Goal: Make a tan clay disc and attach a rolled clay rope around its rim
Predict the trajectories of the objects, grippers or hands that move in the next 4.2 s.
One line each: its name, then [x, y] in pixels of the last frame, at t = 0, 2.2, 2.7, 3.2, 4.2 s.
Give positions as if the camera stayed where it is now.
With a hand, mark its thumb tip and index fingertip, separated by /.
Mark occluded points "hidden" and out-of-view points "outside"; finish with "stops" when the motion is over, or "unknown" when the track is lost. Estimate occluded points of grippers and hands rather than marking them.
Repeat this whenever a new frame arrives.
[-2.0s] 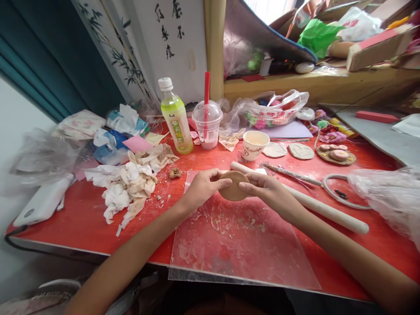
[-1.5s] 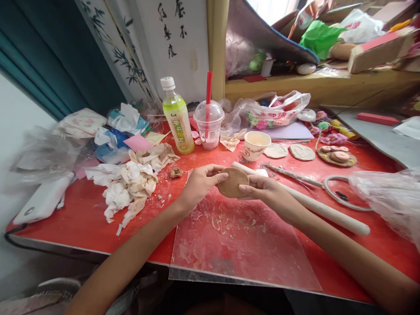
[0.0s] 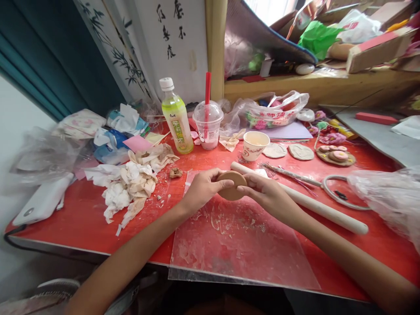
tan clay disc: [232, 186] [233, 258] [226, 245] [221, 221] [213, 227]
wooden rolling pin: [303, 199] [229, 252] [228, 227] [220, 248] [253, 296]
left hand: [236, 182]/[232, 182] [222, 224]/[234, 200] [222, 224]/[235, 201] [210, 198]/[225, 178] [199, 207]/[217, 190]
right hand: [237, 187]/[236, 187] outside/[222, 213] outside/[213, 205] outside/[205, 233] [252, 258]/[238, 268]

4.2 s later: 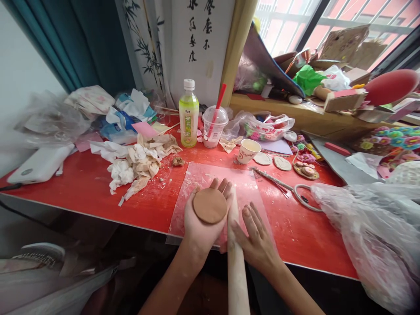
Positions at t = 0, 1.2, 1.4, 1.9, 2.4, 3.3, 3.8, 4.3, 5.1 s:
tan clay disc: [210, 206] [206, 214] [212, 218] [207, 209] [213, 230] [213, 228] [195, 203] [200, 199] [213, 207]
wooden rolling pin: [236, 249] [251, 189] [221, 219] [217, 223] [219, 215] [217, 213] [197, 245] [233, 256] [226, 233]
left hand: [202, 188]/[216, 178] [197, 194]/[213, 189] [208, 196]/[225, 191] [211, 198]/[224, 187] [212, 200]/[226, 189] [212, 198]/[223, 185] [187, 188]/[194, 170] [189, 182]/[205, 168] [198, 186]/[215, 167]
right hand: [237, 228]/[232, 223] [256, 212]/[261, 190] [235, 223]/[224, 202] [204, 260]/[204, 198] [206, 252]/[206, 187] [209, 252]/[210, 185] [206, 228]/[204, 206] [237, 236]/[227, 234] [234, 225]/[223, 208]

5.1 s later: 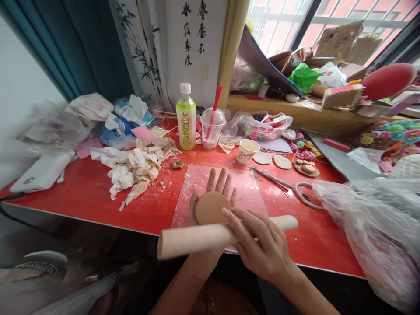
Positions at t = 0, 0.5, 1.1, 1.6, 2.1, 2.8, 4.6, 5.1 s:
tan clay disc: [213, 209] [205, 224] [202, 203] [198, 202] [198, 201] [207, 205] hidden [215, 213]
wooden rolling pin: [226, 234] [217, 211] [203, 228] [207, 213] [197, 223] [246, 221] [212, 208] [218, 192]
left hand: [197, 188]/[213, 169] [197, 200]/[216, 182] [189, 184]/[209, 165] [191, 187]/[211, 167] [188, 180]/[204, 161] [186, 185]/[201, 161] [204, 195]/[208, 177] [207, 191]/[219, 178]
right hand: [234, 226]/[222, 209] [197, 240]/[210, 189] [184, 287]/[188, 218] [192, 266]/[199, 197] [209, 234]/[200, 211] [229, 202]/[222, 194] [198, 243]/[208, 178] [201, 198]/[219, 158]

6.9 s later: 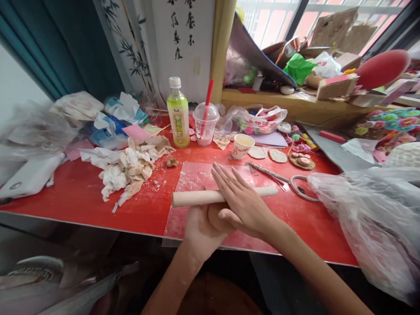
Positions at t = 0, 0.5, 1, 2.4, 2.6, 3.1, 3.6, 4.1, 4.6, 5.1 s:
tan clay disc: [220, 216] [212, 198] [202, 199] [222, 166] [225, 166] [223, 169] [220, 174] [220, 176] [220, 177] [202, 170]
wooden rolling pin: [225, 195] [221, 214] [268, 238] [306, 206] stops
left hand: [205, 192]/[222, 182] [202, 186]/[216, 174] [200, 189]/[205, 178] [221, 168]/[221, 165] [224, 172]/[222, 167] [220, 167]/[220, 165] [217, 164]/[214, 172] [219, 165]/[217, 171] [221, 168]/[220, 170] [198, 137]/[223, 137]
right hand: [219, 238]/[211, 180] [222, 225]/[208, 212] [279, 246]/[260, 239] [227, 161]/[225, 163] [230, 161]/[226, 165] [226, 167]/[224, 164] [223, 170]/[219, 169] [223, 173]/[220, 172] [222, 173]/[218, 172] [207, 164]/[205, 166]

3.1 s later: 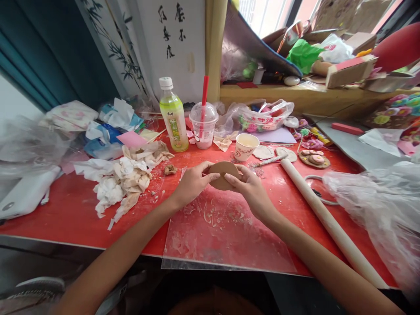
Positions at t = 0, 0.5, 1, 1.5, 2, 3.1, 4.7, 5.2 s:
tan clay disc: [224, 176] [221, 181] [221, 184] [221, 185] [197, 183] [221, 232] hidden [210, 240]
wooden rolling pin: [326, 218] [326, 218] [326, 218] [326, 218] [326, 218] [313, 201] [199, 257] [183, 235]
left hand: [220, 174]/[220, 170] [217, 170]/[214, 179] [219, 172]/[218, 177] [222, 175]/[220, 176] [191, 145]/[220, 141] [202, 204]/[219, 186] [208, 190]/[233, 179] [194, 228]/[213, 214]
right hand: [226, 174]/[224, 169] [223, 177]/[219, 176] [223, 180]/[220, 179] [223, 181]/[219, 179] [203, 177]/[200, 178] [302, 199]/[312, 183] outside/[199, 225] [188, 311]/[193, 205]

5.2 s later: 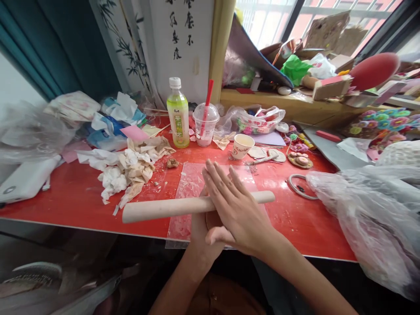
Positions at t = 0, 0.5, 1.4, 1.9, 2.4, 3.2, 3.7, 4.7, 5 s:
tan clay disc: [213, 220] [208, 215] [197, 207] [238, 218] [230, 219] [210, 221] [205, 216] [235, 217] [227, 215]
wooden rolling pin: [199, 205] [190, 223] [300, 202] [306, 206] stops
right hand: [199, 267]/[201, 188] [192, 242]/[194, 198] [287, 195]/[289, 185] [251, 192]/[229, 197] [253, 203]/[237, 187] [211, 248]/[228, 161] [228, 235]/[222, 165] [251, 194]/[233, 179] [241, 205]/[226, 193]

